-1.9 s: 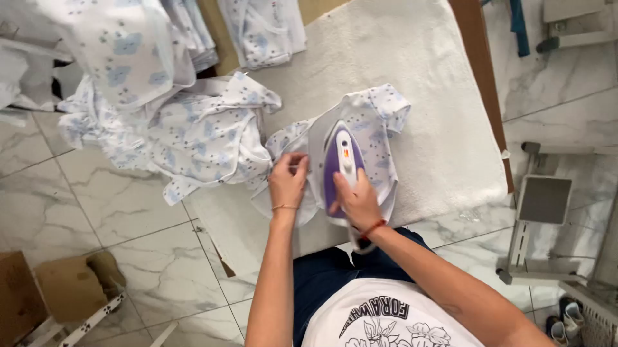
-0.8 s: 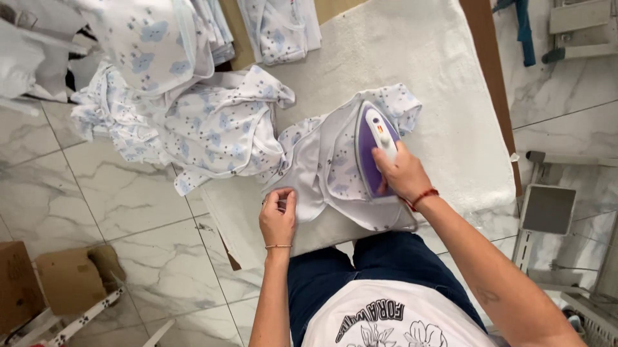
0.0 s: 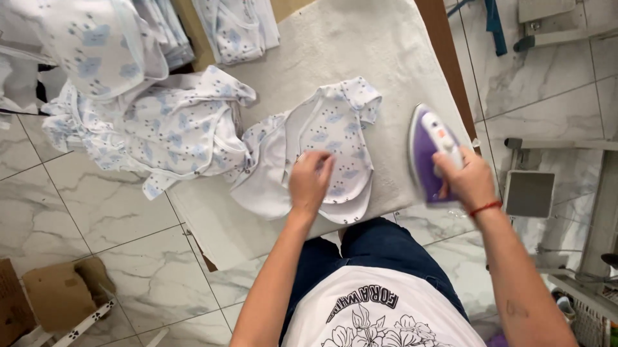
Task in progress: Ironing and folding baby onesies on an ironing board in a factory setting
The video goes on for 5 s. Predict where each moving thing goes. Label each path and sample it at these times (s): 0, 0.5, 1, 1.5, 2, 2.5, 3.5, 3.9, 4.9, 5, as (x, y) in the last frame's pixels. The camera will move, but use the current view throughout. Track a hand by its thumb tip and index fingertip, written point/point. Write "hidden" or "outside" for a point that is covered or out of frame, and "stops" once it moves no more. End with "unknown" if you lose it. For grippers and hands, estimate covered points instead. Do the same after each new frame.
purple and white iron: (436, 154) (473, 143) (489, 133) (447, 71) (408, 81) (455, 125) (430, 136) stops
white onesie with blue cloud print: (319, 145) (330, 147) (334, 138) (324, 155) (318, 157) (314, 155) (315, 161) (314, 158) (339, 72) (336, 83)
left hand: (333, 157)/(331, 156) (371, 93)/(366, 92) (383, 106)/(391, 90) (334, 118)/(336, 100) (266, 203)/(246, 204) (257, 194)/(248, 199) (249, 198)/(239, 210) (248, 197)/(238, 208) (298, 174)/(328, 195) (325, 194)/(342, 208)
right hand: (432, 158)/(442, 171) (452, 145)/(461, 160) (461, 142)/(468, 157) (412, 75)/(424, 96) (385, 81)/(392, 92) (451, 120)/(478, 119) (290, 163)/(287, 155) (278, 148)/(278, 148) (385, 68)/(407, 6) (391, 122)/(410, 68)

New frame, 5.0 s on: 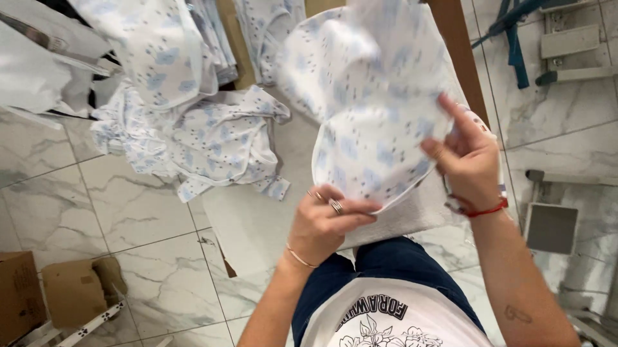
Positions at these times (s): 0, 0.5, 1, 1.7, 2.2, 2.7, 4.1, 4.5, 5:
purple and white iron: (481, 130) (481, 130) (413, 202) (384, 203) (368, 210) (365, 198) (468, 162) stops
white onesie with blue cloud print: (372, 106) (357, 145) (350, 146) (347, 142) (343, 142) (346, 140) (399, 188) (351, 186) (347, 165)
left hand: (359, 204)/(374, 218) (353, 222)/(358, 221) (329, 174)/(322, 178) (321, 176)/(317, 179) (320, 176)/(314, 177) (316, 175)/(312, 177) (384, 235)/(393, 207) (288, 166)/(270, 147) (362, 189)/(354, 186)
right hand: (422, 144)/(441, 98) (476, 166)/(507, 155) (424, 207)/(416, 180) (387, 220)/(368, 206) (369, 230)/(352, 217) (356, 212)/(346, 192) (428, 146)/(416, 118) (413, 162)/(420, 161) (384, 171)/(390, 168)

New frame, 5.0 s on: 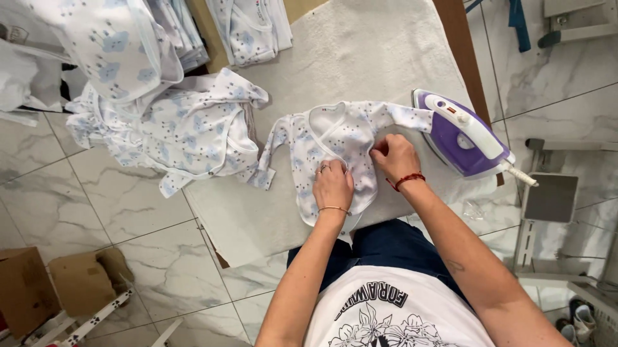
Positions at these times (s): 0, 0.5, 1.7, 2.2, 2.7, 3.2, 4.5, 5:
white onesie with blue cloud print: (333, 149) (333, 147) (333, 159) (330, 158) (331, 158) (333, 165) (328, 161) (326, 158)
left hand: (350, 173)/(341, 171) (348, 161)/(342, 158) (346, 201)/(341, 192) (342, 208)/(338, 202) (342, 205)/(341, 198) (327, 198)/(325, 195) (326, 242)/(326, 226) (324, 223)/(317, 221)
right hand: (373, 153)/(380, 149) (358, 151)/(357, 149) (361, 150)/(363, 145) (359, 148)/(361, 145) (359, 149)/(360, 147) (359, 157)/(372, 148) (341, 232)/(343, 232) (339, 220)/(343, 216)

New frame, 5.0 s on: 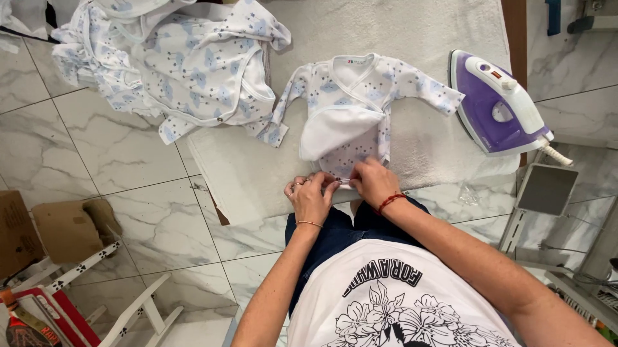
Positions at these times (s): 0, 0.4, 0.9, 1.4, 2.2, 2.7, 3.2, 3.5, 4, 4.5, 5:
purple and white iron: (497, 104) (497, 104) (497, 104) (497, 104) (497, 104) (497, 104) (497, 104) (485, 108) (366, 216) (269, 215) (265, 222)
white onesie with blue cloud print: (348, 116) (349, 113) (348, 114) (357, 114) (371, 111) (384, 100) (360, 128) stops
left hand: (338, 184)/(330, 182) (337, 180)/(331, 178) (329, 178)/(324, 174) (345, 161)/(341, 152) (298, 87)/(286, 86) (242, 195)/(247, 195) (277, 192)/(272, 195) (282, 192)/(279, 196) (306, 218)/(292, 181) (229, 233)/(205, 207) (226, 226)/(207, 202)
right hand: (352, 184)/(357, 179) (350, 181)/(357, 167) (340, 177)/(342, 171) (382, 154)/(384, 148) (490, 88)/(491, 72) (571, 134)/(561, 137) (497, 133)/(506, 116) (491, 114)/(524, 94) (372, 229)/(380, 187) (265, 209)/(272, 187) (262, 219)/(264, 192)

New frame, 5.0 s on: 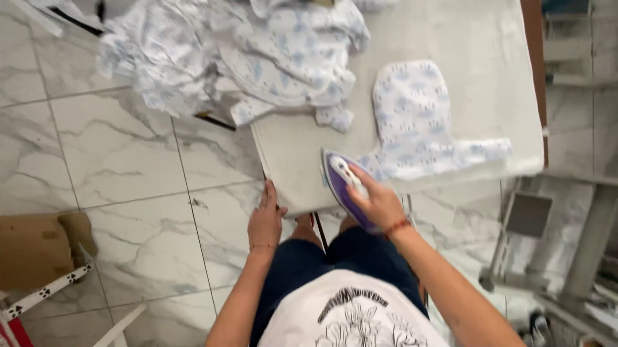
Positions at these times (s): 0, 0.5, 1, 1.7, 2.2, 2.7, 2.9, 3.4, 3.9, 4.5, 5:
purple and white iron: (350, 190) (399, 201) (501, 134) (539, 73) stops
white onesie with blue cloud print: (413, 123) (413, 123) (415, 122) (419, 113) (418, 111) (421, 107) (424, 103) (422, 108) (435, 102) (429, 117) (418, 127)
left hand: (284, 209)/(269, 181) (291, 212)/(275, 181) (341, 174)/(319, 166) (456, 176)/(440, 164) (420, 150)/(415, 145) (423, 153)/(419, 140) (422, 135)/(416, 140) (419, 155)/(411, 142) (417, 157)/(429, 145) (417, 136)/(407, 106) (391, 110)/(378, 102)
right hand: (346, 187)/(347, 162) (399, 205)/(395, 179) (510, 125)/(518, 111) (499, 132)/(501, 125) (496, 156)/(497, 141) (456, 155)/(456, 137) (426, 160)/(422, 140) (445, 155)/(442, 144) (475, 143)/(461, 133) (445, 126)/(455, 95) (424, 102)/(428, 93)

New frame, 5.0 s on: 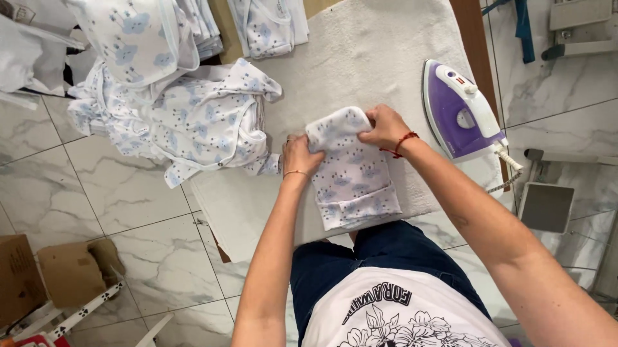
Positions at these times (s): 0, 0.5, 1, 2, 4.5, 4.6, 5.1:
white onesie with blue cloud print: (352, 169) (354, 177) (352, 177) (347, 159) hidden hidden (308, 25)
second white onesie with blue cloud print: hidden hidden hidden hidden outside (16, 159) (330, 251)
left hand: (322, 154)/(311, 146) (312, 150)/(322, 147) (326, 161)/(330, 161) (310, 167)/(307, 170) (19, 163)/(27, 162) (41, 191)/(23, 171) (281, 254)/(280, 249)
right hand: (354, 143)/(360, 132) (367, 131)/(362, 131) (363, 155)/(362, 157) (379, 143)/(373, 144) (245, 133)/(249, 115) (222, 166)/(226, 117) (377, 245)/(359, 228)

